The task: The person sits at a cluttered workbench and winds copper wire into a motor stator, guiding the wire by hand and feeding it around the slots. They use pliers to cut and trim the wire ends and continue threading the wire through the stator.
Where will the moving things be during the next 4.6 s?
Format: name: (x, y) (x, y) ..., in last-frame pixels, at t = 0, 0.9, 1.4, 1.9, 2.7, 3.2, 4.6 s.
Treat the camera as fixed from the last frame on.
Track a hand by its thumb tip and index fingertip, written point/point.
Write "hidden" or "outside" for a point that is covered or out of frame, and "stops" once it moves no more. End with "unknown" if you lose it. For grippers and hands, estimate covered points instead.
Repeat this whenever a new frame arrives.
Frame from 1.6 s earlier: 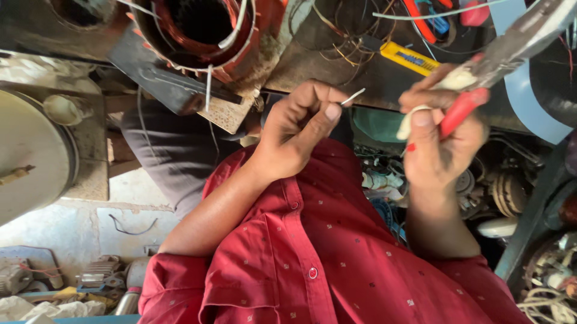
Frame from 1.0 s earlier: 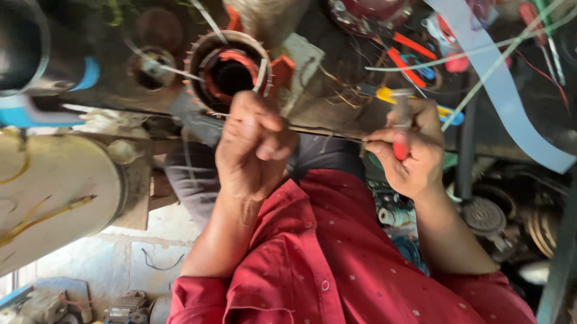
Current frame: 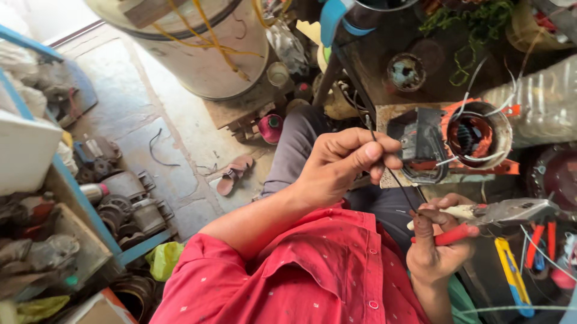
large pliers with red and cream handles: (480, 218) (555, 218) outside (526, 269) (429, 293) (435, 289) (435, 298)
short dark insulated wire: (393, 176) (431, 227) (433, 248) (441, 251) (450, 266) (430, 261) (440, 276)
left hand: (373, 149)/(391, 146) (417, 233)/(425, 230) (398, 243)/(393, 245) (442, 253)/(446, 246) (442, 268)/(450, 258) (427, 281)/(409, 255) (421, 281)/(441, 267)
right hand: (419, 218)/(420, 215) (473, 234)/(467, 229) (490, 258)/(488, 261) (452, 254)/(452, 252) (403, 301)/(405, 283) (416, 304)/(406, 289) (409, 310)/(408, 288)

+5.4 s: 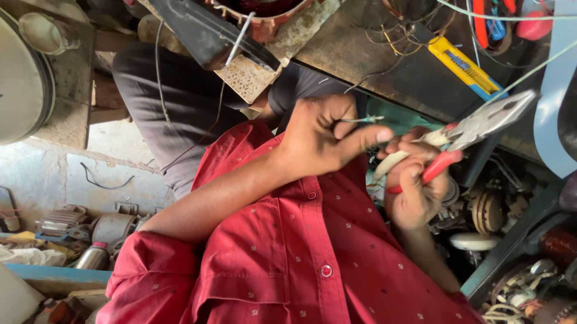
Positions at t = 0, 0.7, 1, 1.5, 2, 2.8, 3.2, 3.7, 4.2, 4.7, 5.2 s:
large pliers with red and cream handles: (451, 144) (456, 103) (532, 35) (473, 69) stops
yellow and blue utility knife: (460, 65) (460, 65) (460, 65) (449, 56) (499, 95) (475, 121) (476, 119) (479, 124) (493, 126) (495, 110) (495, 110)
short dark insulated wire: (356, 121) (379, 140) (364, 78) (363, 77) (366, 96) (373, 91) (375, 92) (372, 92) (373, 83) (413, 60) (404, 49)
left hand: (380, 131)/(329, 133) (364, 151)/(374, 132) (343, 98)/(360, 85) (338, 73)/(349, 74) (354, 84)/(362, 87) (364, 81)/(361, 84) (368, 85)/(361, 85) (367, 84)/(365, 83) (364, 82)/(358, 82) (401, 67)/(406, 52) (391, 63)/(389, 66)
right hand: (409, 170)/(407, 144) (378, 147)/(380, 138) (481, 59)/(505, 51) (438, 74)/(457, 58) (476, 86)/(486, 75) (394, 95)/(398, 89) (395, 93)/(396, 90) (393, 96)/(396, 93) (392, 98)/(407, 100) (422, 77)/(419, 75) (410, 55)/(416, 45)

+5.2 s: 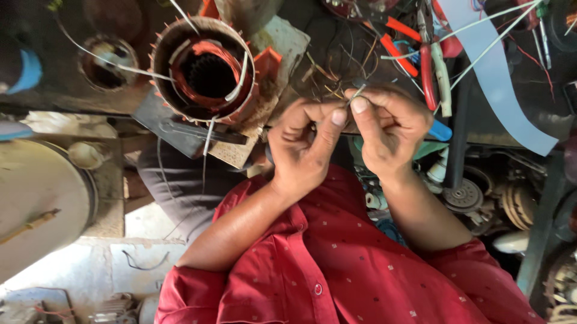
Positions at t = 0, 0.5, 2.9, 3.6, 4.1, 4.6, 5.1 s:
small orange-handled wire cutters: (391, 38) (391, 38) (486, 27) (382, 172) (346, 183) (343, 178) (335, 180)
short dark insulated wire: (350, 100) (347, 112) (315, 106) (324, 122) (328, 148) (320, 152) (316, 139)
left hand: (341, 113)/(342, 115) (342, 126)/(348, 97) (310, 117)/(315, 119) (321, 132)/(312, 119) (321, 146)/(320, 137) (322, 166)/(310, 145) (298, 138)/(299, 126)
right hand: (358, 102)/(359, 94) (350, 117)/(362, 109) (469, 24)/(476, 13) (398, 205)/(388, 212) (362, 206)/(353, 215) (355, 202)/(345, 205) (355, 206)/(341, 216)

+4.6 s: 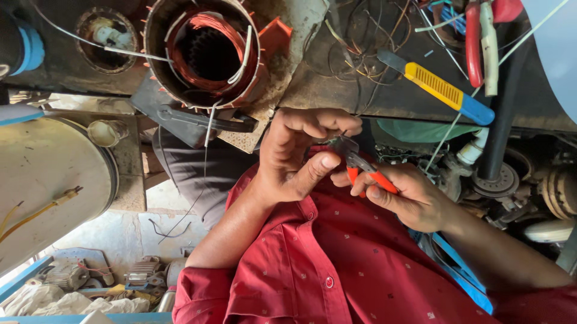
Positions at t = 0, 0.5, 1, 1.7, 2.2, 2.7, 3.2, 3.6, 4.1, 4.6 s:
small orange-handled wire cutters: (358, 166) (352, 166) (351, 156) (355, 161) (351, 162) (350, 163) (433, 125) (429, 111) (405, 100) (512, 43)
short dark insulated wire: (332, 141) (328, 127) (328, 126) (323, 130) (332, 132) (335, 137) (341, 143) (371, 126) (296, 155) (348, 164)
left hand: (333, 156)/(321, 134) (308, 125)/(310, 112) (311, 128)/(308, 108) (325, 138)/(325, 120) (318, 142)/(320, 138) (320, 145)/(321, 141) (319, 117)/(325, 114) (222, 196)/(223, 194) (274, 186)/(275, 150) (342, 181)/(343, 173)
right hand: (370, 192)/(359, 194) (369, 197)/(354, 205) (367, 193)/(336, 186) (360, 194)/(348, 203) (356, 200)/(345, 203) (358, 199)/(350, 203) (390, 143)/(395, 118) (373, 132)/(380, 119) (311, 169)/(311, 155) (378, 160)/(371, 142)

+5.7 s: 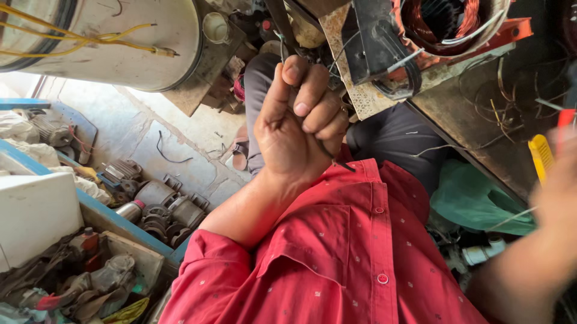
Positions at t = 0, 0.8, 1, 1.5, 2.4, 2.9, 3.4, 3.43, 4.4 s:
short dark insulated wire: (302, 117) (271, 119) (344, 139) (430, 183) (497, 171) (524, 174) (466, 186) (461, 192) hidden
left hand: (277, 69)/(290, 90) (208, 124)/(199, 94) (328, 156)/(346, 125) (416, 180)/(417, 184) (487, 180)/(486, 172) (495, 194)/(498, 187) (452, 192)/(443, 192) (445, 197)/(438, 196) (435, 143)/(435, 136)

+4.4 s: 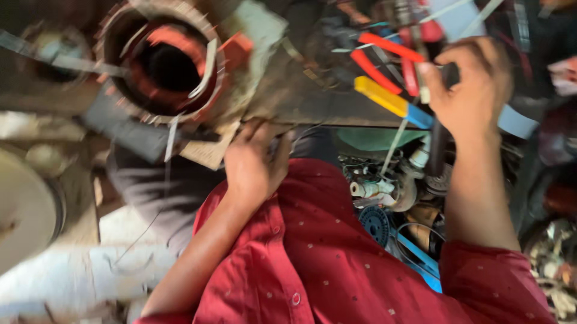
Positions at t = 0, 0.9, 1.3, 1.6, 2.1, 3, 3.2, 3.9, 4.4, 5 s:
yellow and blue utility knife: (386, 99) (371, 88) (386, 76) (323, 116) (308, 114) (314, 108) (314, 106) (320, 114) (354, 99) (359, 101)
short dark insulated wire: hidden (302, 103) (299, 104) (299, 106) (301, 106) (302, 104) (303, 102) (310, 101) (305, 116) (327, 129)
left hand: (286, 135)/(282, 131) (295, 114)/(295, 109) (295, 112)/(291, 105) (294, 113)/(289, 106) (293, 110)/(288, 108) (294, 112)/(290, 109) (295, 114)/(292, 110) (298, 113)/(293, 108) (296, 125)/(293, 117) (324, 150)/(314, 142)
right hand: (421, 72)/(437, 71) (362, 88)/(376, 74) (393, 67)/(377, 54) (326, 112)/(339, 112) (309, 111)/(322, 106) (315, 114)/(327, 109) (313, 116)/(326, 107) (323, 116)/(339, 113) (323, 99)/(327, 90) (334, 116)/(333, 120)

